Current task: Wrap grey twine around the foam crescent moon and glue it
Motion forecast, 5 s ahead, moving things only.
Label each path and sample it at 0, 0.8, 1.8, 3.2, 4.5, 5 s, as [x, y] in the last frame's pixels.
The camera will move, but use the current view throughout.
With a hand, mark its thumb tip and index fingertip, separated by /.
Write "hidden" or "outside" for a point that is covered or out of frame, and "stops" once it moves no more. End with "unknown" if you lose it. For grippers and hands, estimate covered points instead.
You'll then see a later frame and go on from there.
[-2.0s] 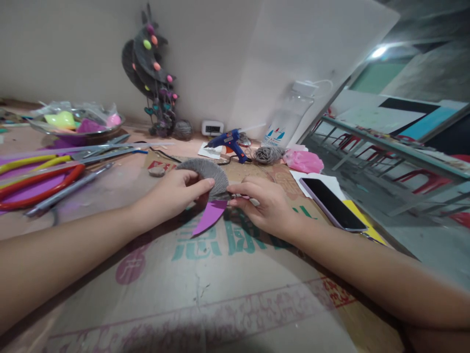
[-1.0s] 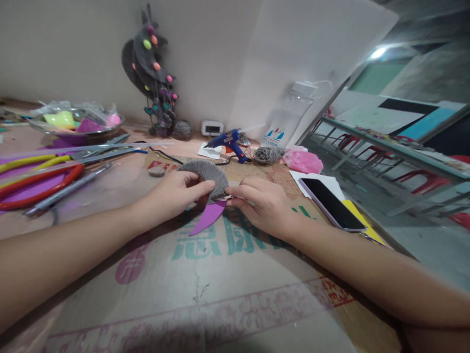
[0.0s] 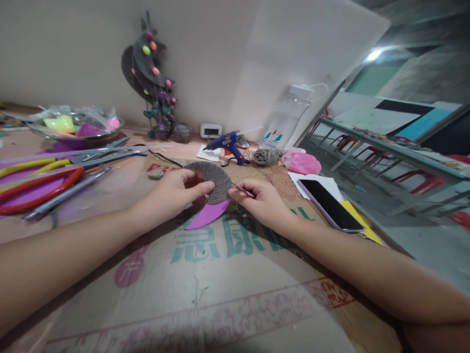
purple foam crescent wrapped in grey twine: [217, 187] [215, 196] [216, 198] [214, 195] stops
small thread snips: [245, 191] [240, 199] [234, 190] stops
left hand: [216, 185]/[208, 194] [219, 197]/[219, 178] [219, 191]/[212, 195] [215, 190]/[208, 192] [217, 190]/[212, 192] [217, 192]/[214, 193]
right hand: [229, 191]/[234, 201] [225, 202]/[225, 205] [234, 195]/[229, 188] [236, 192]/[232, 187] [235, 194]/[231, 187] [234, 195]/[230, 187]

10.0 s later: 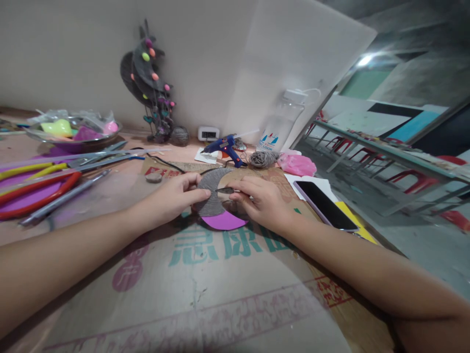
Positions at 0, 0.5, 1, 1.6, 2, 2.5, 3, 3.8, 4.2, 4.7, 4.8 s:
purple foam crescent wrapped in grey twine: [211, 199] [211, 200] [211, 200] [211, 200] [211, 199] [212, 199] [210, 199] [211, 199] [210, 189] [220, 202] [217, 201]
small thread snips: [228, 191] [228, 192] [228, 191] [231, 190] [228, 190] [229, 191] [229, 190] [230, 189] [247, 189] [229, 183] [232, 180]
left hand: [212, 194]/[204, 196] [213, 193]/[210, 194] [213, 194]/[210, 194] [213, 193]/[211, 194] [212, 193]/[206, 195] [212, 194]/[209, 195] [213, 195]/[206, 194] [213, 192]/[210, 194] [212, 182]/[216, 177] [215, 186]/[222, 185] [214, 189]/[220, 190]
right hand: [232, 196]/[227, 189] [231, 197]/[226, 189] [233, 195]/[226, 189] [232, 194]/[228, 188] [232, 196]/[227, 189] [232, 196]/[228, 191] [232, 195]/[228, 190] [234, 195]/[229, 187] [232, 185]/[225, 187] [216, 195]/[216, 201] [219, 193]/[217, 197]

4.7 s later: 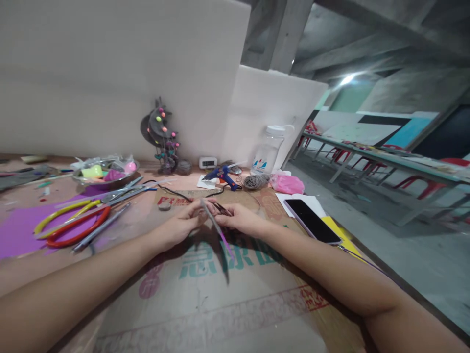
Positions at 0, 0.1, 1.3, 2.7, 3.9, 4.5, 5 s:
purple foam crescent wrapped in grey twine: [216, 225] [213, 224] [201, 201] [200, 203] stops
blue hot glue gun: [221, 174] [221, 174] [221, 174] [221, 174] [249, 185] [240, 215] [239, 216]
left hand: [211, 213]/[217, 211] [210, 215]/[215, 215] [199, 199]/[192, 212] [204, 205]/[201, 210] [202, 198]/[200, 204] stops
right hand: [212, 220]/[213, 223] [214, 218]/[214, 221] [208, 209]/[207, 208] [229, 185]/[230, 173] [242, 190]/[242, 197] [231, 222]/[239, 221] [230, 223]/[235, 220]

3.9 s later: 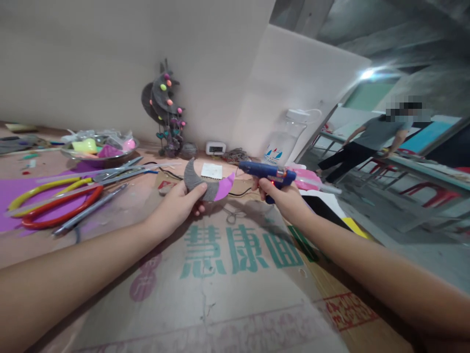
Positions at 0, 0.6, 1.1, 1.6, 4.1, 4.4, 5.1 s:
blue hot glue gun: [270, 174] [259, 208] [256, 209] [256, 210] [260, 199] [255, 183] [246, 157]
right hand: [260, 180]/[257, 189] [245, 216]/[253, 216] [244, 217]/[248, 214] [243, 218]/[246, 215] [247, 206]/[256, 209] unknown

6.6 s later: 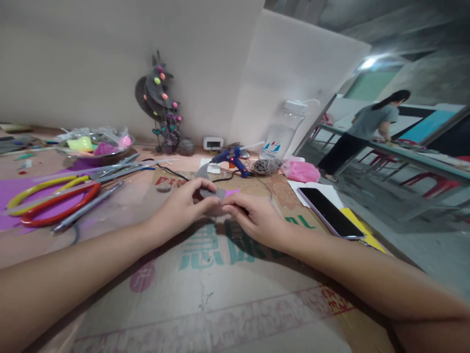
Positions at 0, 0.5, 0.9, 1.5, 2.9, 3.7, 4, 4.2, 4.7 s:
purple foam crescent wrapped in grey twine: [211, 192] [211, 198] [215, 197] [217, 197] [213, 191] [216, 193] [216, 195] [218, 198] [224, 192]
grey twine strand: [224, 204] [223, 204] [232, 195] [234, 197] [227, 197] [227, 199] [227, 198] [244, 223] [248, 227]
left hand: [218, 199]/[215, 192] [221, 212]/[218, 198] [222, 210]/[214, 197] [222, 211]/[214, 198] [212, 204]/[222, 178] [212, 195]/[221, 183] [213, 198]/[221, 184] [214, 198]/[223, 186] [212, 185]/[211, 185]
right hand: [225, 208]/[221, 212] [225, 203]/[223, 206] [233, 191]/[234, 198] [236, 196]/[236, 201] [226, 196]/[228, 202] [226, 197]/[229, 203] [228, 195]/[227, 200] [230, 191]/[224, 190] [228, 195]/[232, 200]

